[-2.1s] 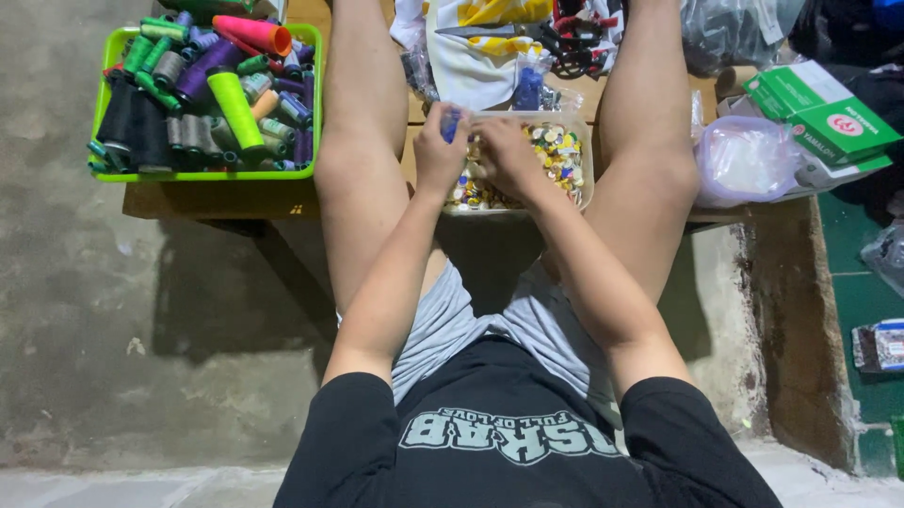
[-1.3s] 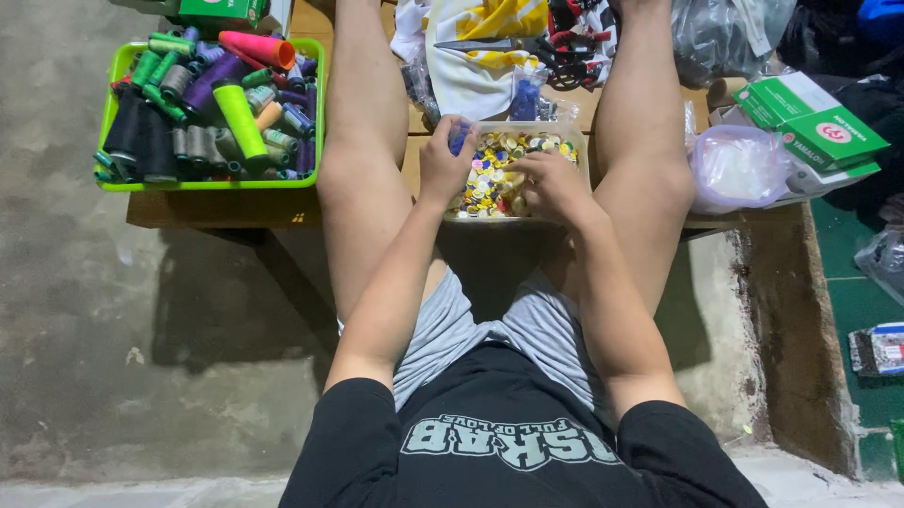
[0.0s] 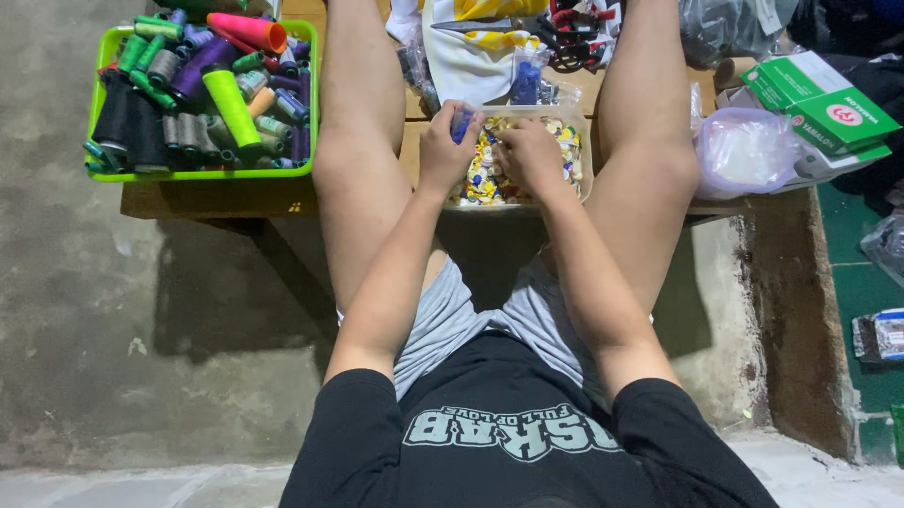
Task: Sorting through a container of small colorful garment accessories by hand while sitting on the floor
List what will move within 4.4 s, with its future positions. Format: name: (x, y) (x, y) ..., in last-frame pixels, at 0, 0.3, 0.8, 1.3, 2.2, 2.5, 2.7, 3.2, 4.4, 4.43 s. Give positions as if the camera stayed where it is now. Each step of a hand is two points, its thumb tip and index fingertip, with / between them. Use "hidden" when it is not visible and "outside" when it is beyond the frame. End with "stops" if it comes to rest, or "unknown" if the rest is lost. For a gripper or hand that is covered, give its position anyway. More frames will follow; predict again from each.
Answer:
small clear plastic bag of blue buttons: (460, 124) (462, 124) (474, 135) (487, 145) (469, 130) (470, 130) (471, 130) (477, 130) (498, 145) (497, 145)
left hand: (482, 116)/(473, 113) (483, 117)/(473, 111) (494, 136)/(486, 125) (496, 156)/(492, 136) (491, 128)/(480, 120) (492, 127)/(481, 122) (493, 125)/(481, 122) (499, 127)/(486, 124) (506, 154)/(504, 133) (507, 154)/(505, 132)
right hand: (498, 148)/(497, 143) (496, 150)/(496, 148) (504, 132)/(502, 119) (499, 127)/(505, 108) (493, 154)/(496, 147) (494, 152)/(504, 142) (494, 153)/(503, 144) (502, 149)/(504, 141) (517, 137)/(513, 126) (516, 138)/(512, 126)

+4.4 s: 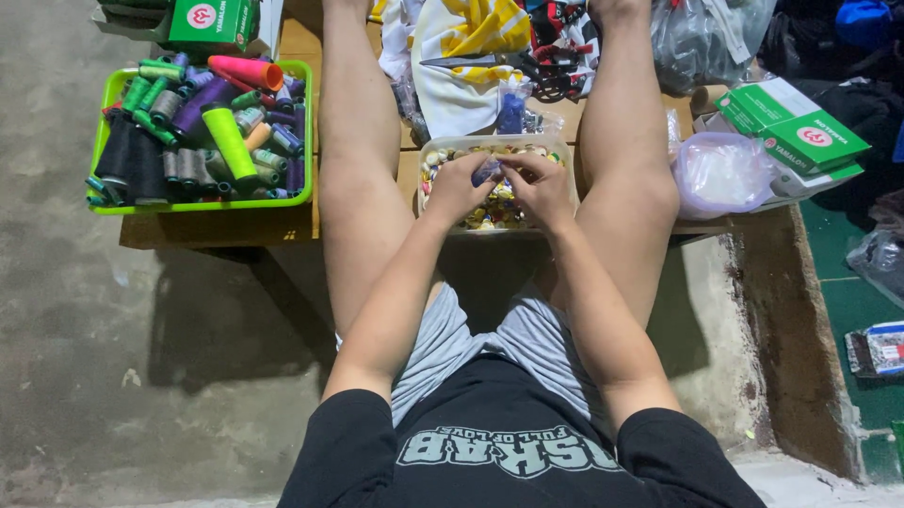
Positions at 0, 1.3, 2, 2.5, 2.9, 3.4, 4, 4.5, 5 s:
small clear plastic bag of blue buttons: (486, 172) (469, 163) (470, 162) (477, 169) (491, 182) (485, 176) stops
left hand: (495, 180)/(493, 160) (489, 163)/(479, 158) (490, 164)/(483, 158) (492, 173)/(482, 166) (503, 192)/(501, 164) (502, 180)/(495, 162) stops
right hand: (503, 165)/(497, 154) (499, 182)/(495, 177) (505, 170)/(508, 157) (509, 164)/(506, 157) (503, 167)/(504, 159) (527, 186)/(530, 189) (534, 175)/(534, 158) (527, 166)/(536, 141) (546, 178)/(536, 171)

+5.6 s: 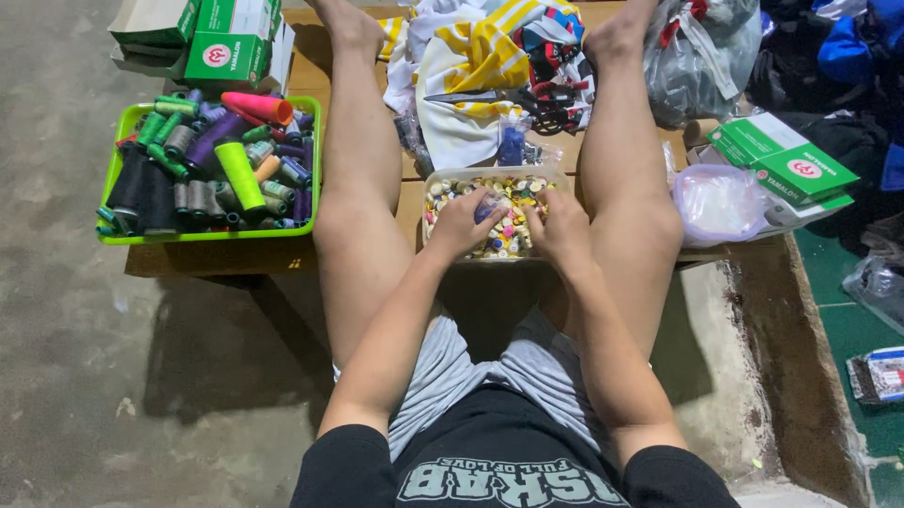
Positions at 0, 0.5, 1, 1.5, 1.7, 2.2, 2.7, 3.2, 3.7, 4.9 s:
right hand: (525, 208)/(538, 199) (500, 230)/(500, 215) (524, 218)/(507, 190) (506, 247)/(529, 239) (499, 254)/(520, 229) (498, 224)/(495, 205) (512, 213)/(504, 200) (501, 220)/(501, 212) (507, 215)/(501, 203) (507, 210)/(510, 201)

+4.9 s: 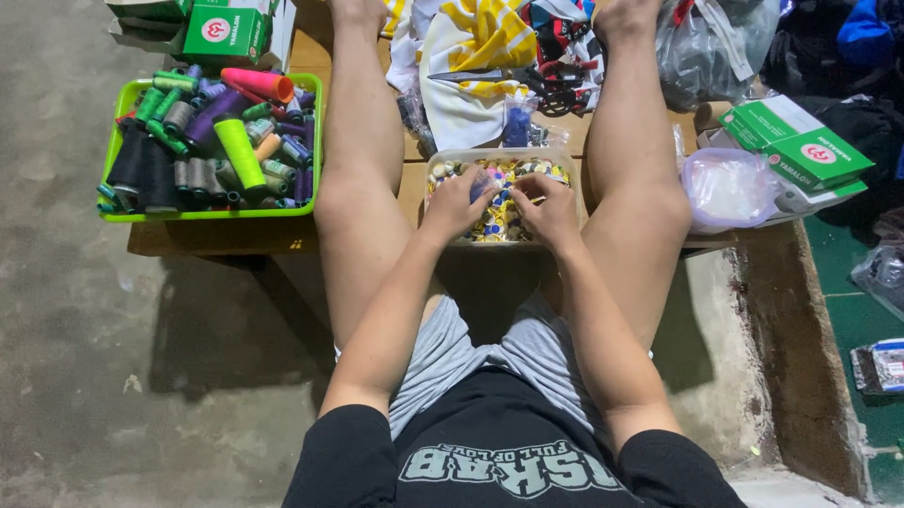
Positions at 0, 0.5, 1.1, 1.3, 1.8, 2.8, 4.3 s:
small clear plastic bag of blue buttons: (480, 186) (481, 185) (459, 171) (460, 173) (463, 175) (483, 186) (485, 190)
left hand: (494, 195)/(487, 182) (495, 194)/(490, 176) (473, 161)/(469, 149) (477, 162)/(471, 150) (482, 169)/(474, 156) (497, 196)/(494, 177) (497, 199)/(490, 185)
right hand: (512, 191)/(515, 182) (523, 183)/(522, 171) (523, 178)/(519, 170) (505, 178)/(500, 170) (500, 172)/(499, 167) (507, 173)/(511, 164) (518, 192)/(513, 185)

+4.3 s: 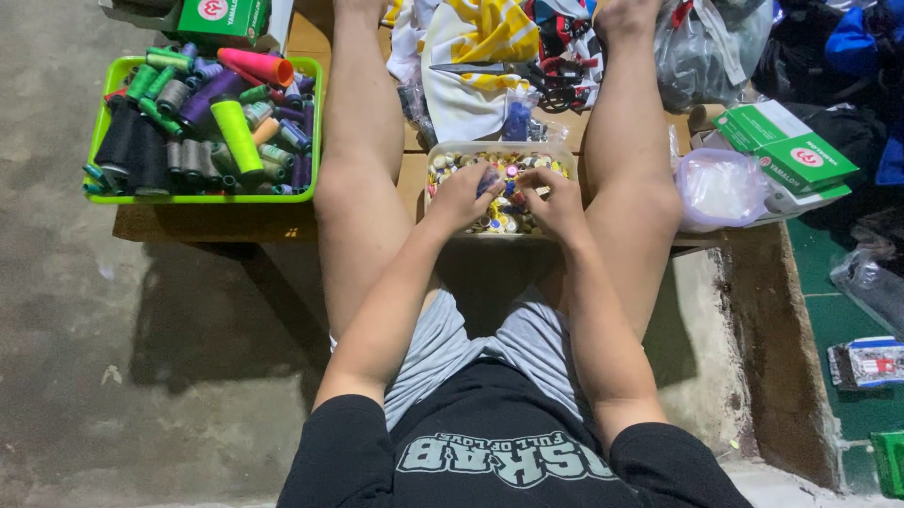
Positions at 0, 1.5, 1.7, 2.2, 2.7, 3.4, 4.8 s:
small clear plastic bag of blue buttons: (487, 181) (481, 172) (482, 173) (482, 176) (492, 187) (464, 164) (495, 192)
left hand: (500, 190)/(493, 175) (502, 177)/(491, 166) (502, 177)/(492, 167) (503, 180)/(493, 168) (507, 201)/(505, 176) (486, 153)/(477, 148) (500, 204)/(509, 174)
right hand: (522, 183)/(517, 176) (511, 196)/(512, 186) (515, 186)/(517, 183) (516, 185)/(518, 171) (506, 179)/(511, 172) (543, 178)/(539, 174) (504, 177)/(506, 171)

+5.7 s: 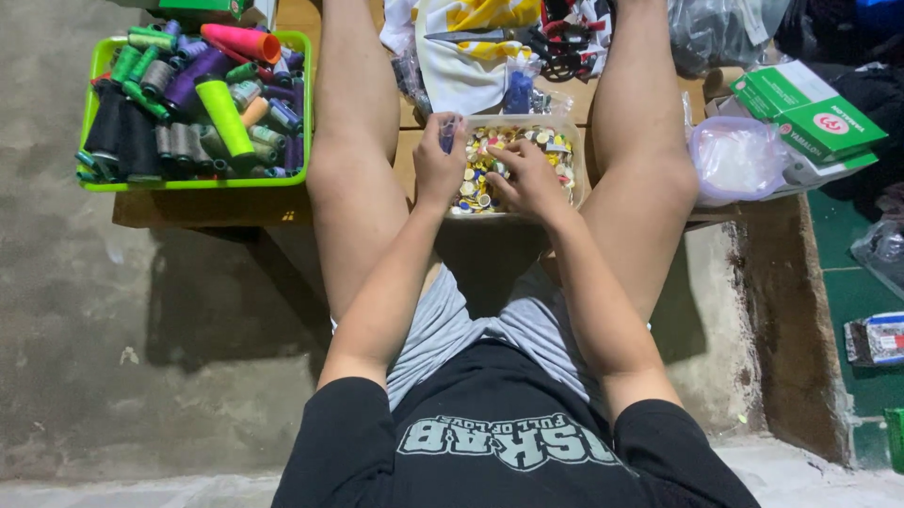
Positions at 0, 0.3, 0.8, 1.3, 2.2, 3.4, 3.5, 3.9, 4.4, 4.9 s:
small clear plastic bag of blue buttons: (449, 134) (451, 135) (454, 136) (468, 144) (495, 166) (476, 147) (474, 144) (471, 143) (474, 145) (491, 158)
left hand: (463, 122)/(461, 119) (469, 124)/(464, 121) (471, 125)/(465, 121) (493, 137)/(486, 131) (505, 176)/(513, 151) (501, 142)/(492, 133) (499, 141)/(490, 132) (495, 136)/(485, 129) (499, 140)/(489, 131) (511, 160)/(506, 142)
right hand: (490, 175)/(487, 150) (491, 175)/(496, 156) (485, 193)/(483, 178) (496, 165)/(495, 159) (501, 159)/(508, 149) (500, 183)/(492, 167) (505, 172)/(493, 158) (542, 157)/(528, 144) (512, 158)/(516, 152) (515, 141)/(523, 132)

